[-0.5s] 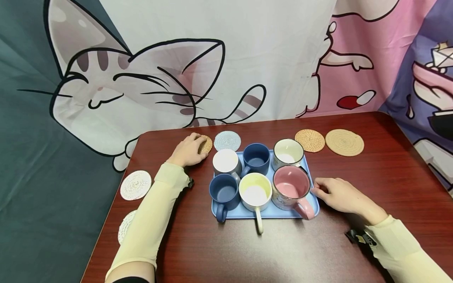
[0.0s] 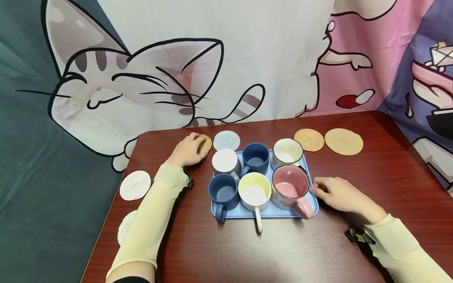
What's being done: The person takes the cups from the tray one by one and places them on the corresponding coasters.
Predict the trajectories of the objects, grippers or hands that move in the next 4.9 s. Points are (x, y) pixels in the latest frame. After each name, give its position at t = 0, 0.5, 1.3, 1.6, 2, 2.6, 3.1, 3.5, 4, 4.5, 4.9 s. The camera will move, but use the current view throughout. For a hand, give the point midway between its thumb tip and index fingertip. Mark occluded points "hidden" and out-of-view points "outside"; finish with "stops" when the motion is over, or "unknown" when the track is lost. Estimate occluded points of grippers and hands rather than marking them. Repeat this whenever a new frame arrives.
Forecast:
white woven coaster: (135, 186) (135, 186) (135, 186) (135, 186) (135, 186) (135, 186) (135, 186) (135, 186) (135, 185) (138, 183) (144, 179)
left hand: (205, 145) (205, 145) (202, 148) (198, 151) (192, 158) (182, 168) (164, 173) (150, 178) (143, 182) (145, 181) (151, 176)

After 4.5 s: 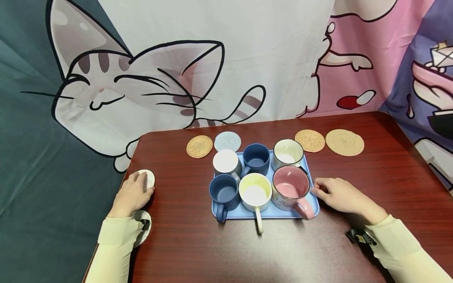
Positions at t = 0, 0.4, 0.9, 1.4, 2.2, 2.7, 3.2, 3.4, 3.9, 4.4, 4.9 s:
white woven coaster: (139, 183) (145, 179) (156, 171) (163, 163) (168, 154) (171, 151) stops
left hand: (147, 181) (152, 177) (162, 169) (169, 161) (174, 152) (177, 149) (177, 147) (178, 147) (178, 148) (176, 150) (175, 157)

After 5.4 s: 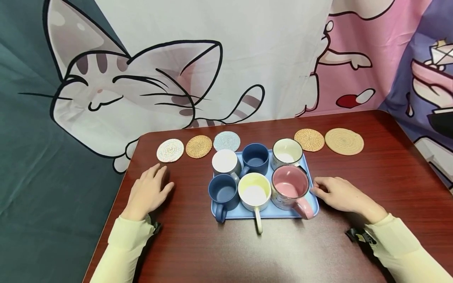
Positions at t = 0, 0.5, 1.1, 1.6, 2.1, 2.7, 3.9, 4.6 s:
speckled off-white woven coaster: hidden (135, 228) (135, 228) (136, 227) (140, 221) (154, 204) (184, 179) (194, 172)
left hand: (166, 175) (154, 197) (143, 217) (143, 223) (147, 218) (161, 201) (192, 177) (201, 170)

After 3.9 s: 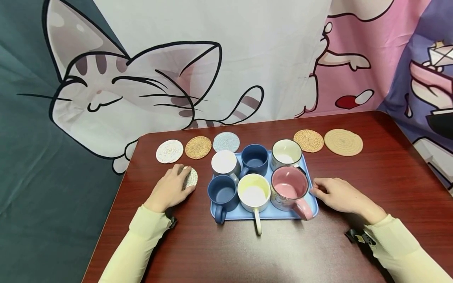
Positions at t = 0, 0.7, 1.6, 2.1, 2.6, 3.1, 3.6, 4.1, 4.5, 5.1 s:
speckled off-white woven coaster: (183, 180) (194, 173) stops
left hand: (191, 178) (200, 171) (201, 171) (202, 171) (201, 171) (200, 179) (204, 197) (212, 212) (218, 215) (222, 217)

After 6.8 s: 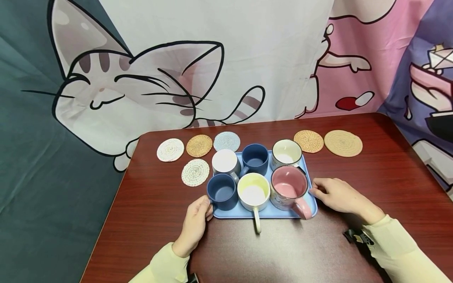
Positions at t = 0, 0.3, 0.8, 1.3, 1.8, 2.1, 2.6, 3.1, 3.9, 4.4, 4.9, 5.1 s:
dark blue mug: (223, 191) (222, 192) (217, 191) (200, 180) (186, 162) (180, 153) (172, 144) (166, 141) stops
left hand: (206, 208) (205, 208) (200, 206) (182, 196) (169, 177) (164, 168) (159, 156) (155, 151) (154, 151) (154, 151) (154, 151) (150, 151)

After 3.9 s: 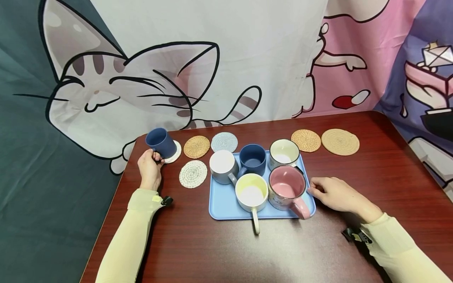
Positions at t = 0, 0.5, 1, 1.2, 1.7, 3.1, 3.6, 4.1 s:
left hand: (150, 153) (151, 153) (151, 153) (147, 153) (151, 157) (221, 186) (229, 187) (231, 185)

